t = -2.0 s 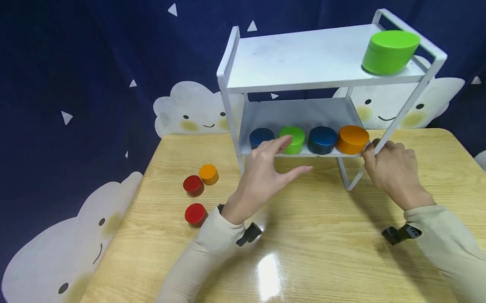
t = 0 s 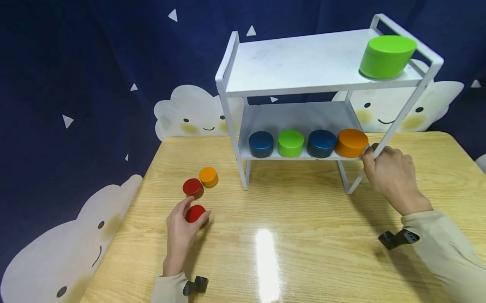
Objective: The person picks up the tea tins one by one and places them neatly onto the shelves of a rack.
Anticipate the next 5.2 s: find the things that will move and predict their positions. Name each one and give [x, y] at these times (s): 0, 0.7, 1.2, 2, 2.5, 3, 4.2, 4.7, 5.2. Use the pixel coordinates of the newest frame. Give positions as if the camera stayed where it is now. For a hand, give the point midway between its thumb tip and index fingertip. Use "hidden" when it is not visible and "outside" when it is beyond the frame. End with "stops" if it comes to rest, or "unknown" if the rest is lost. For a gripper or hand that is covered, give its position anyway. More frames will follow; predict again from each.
red round tea tin: [196, 215] [199, 217] [200, 217] [200, 216] [201, 215] [202, 216] [223, 207] [234, 189] [250, 175]
left hand: [204, 205] [207, 212] [204, 214] [204, 217] [205, 216] [206, 215] [228, 207] [240, 188] [256, 174]

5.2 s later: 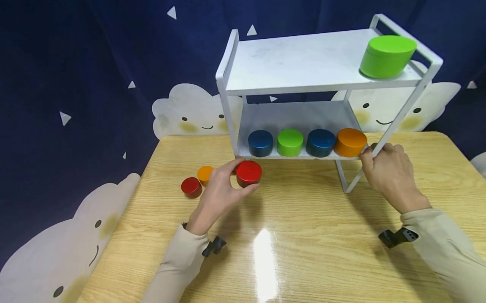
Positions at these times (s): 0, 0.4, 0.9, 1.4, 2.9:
red round tea tin: [249, 174] [260, 167] [271, 160] [285, 152] [347, 61]
left hand: [255, 173] [265, 166] [278, 160] [291, 151] [356, 67]

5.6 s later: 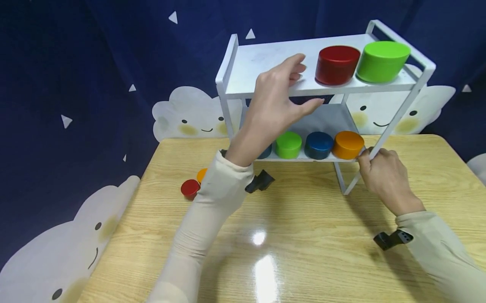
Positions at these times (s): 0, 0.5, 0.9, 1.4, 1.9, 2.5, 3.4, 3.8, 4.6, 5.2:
red round tea tin: [191, 189] [191, 189] [191, 189] [191, 189] [191, 189] [191, 189] [190, 189] [191, 187] [196, 177] [212, 169]

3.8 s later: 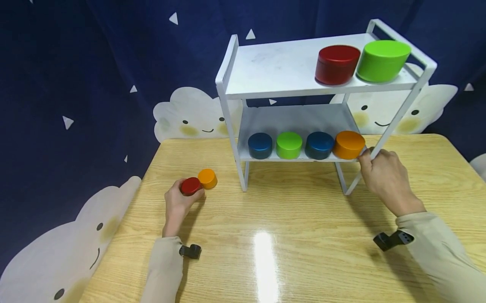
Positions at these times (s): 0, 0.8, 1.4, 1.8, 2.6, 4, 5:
red round tea tin: [191, 187] [196, 177] [211, 169] [224, 161] [239, 154] [259, 133] [291, 73]
left hand: [197, 186] [203, 175] [218, 166] [231, 157] [247, 150] [269, 128] [299, 68]

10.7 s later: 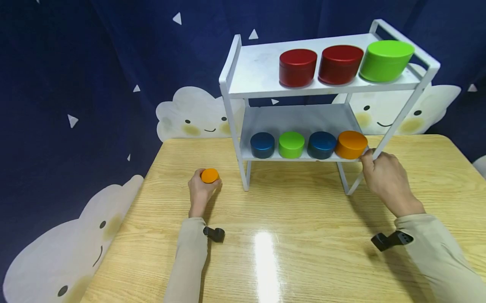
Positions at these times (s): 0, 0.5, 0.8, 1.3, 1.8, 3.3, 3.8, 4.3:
orange round tea tin: [210, 177] [210, 177] [210, 177] [210, 176] [211, 173] [222, 163] [233, 155] [244, 140]
left hand: [215, 176] [216, 176] [216, 176] [216, 176] [216, 172] [231, 161] [242, 152] [254, 137]

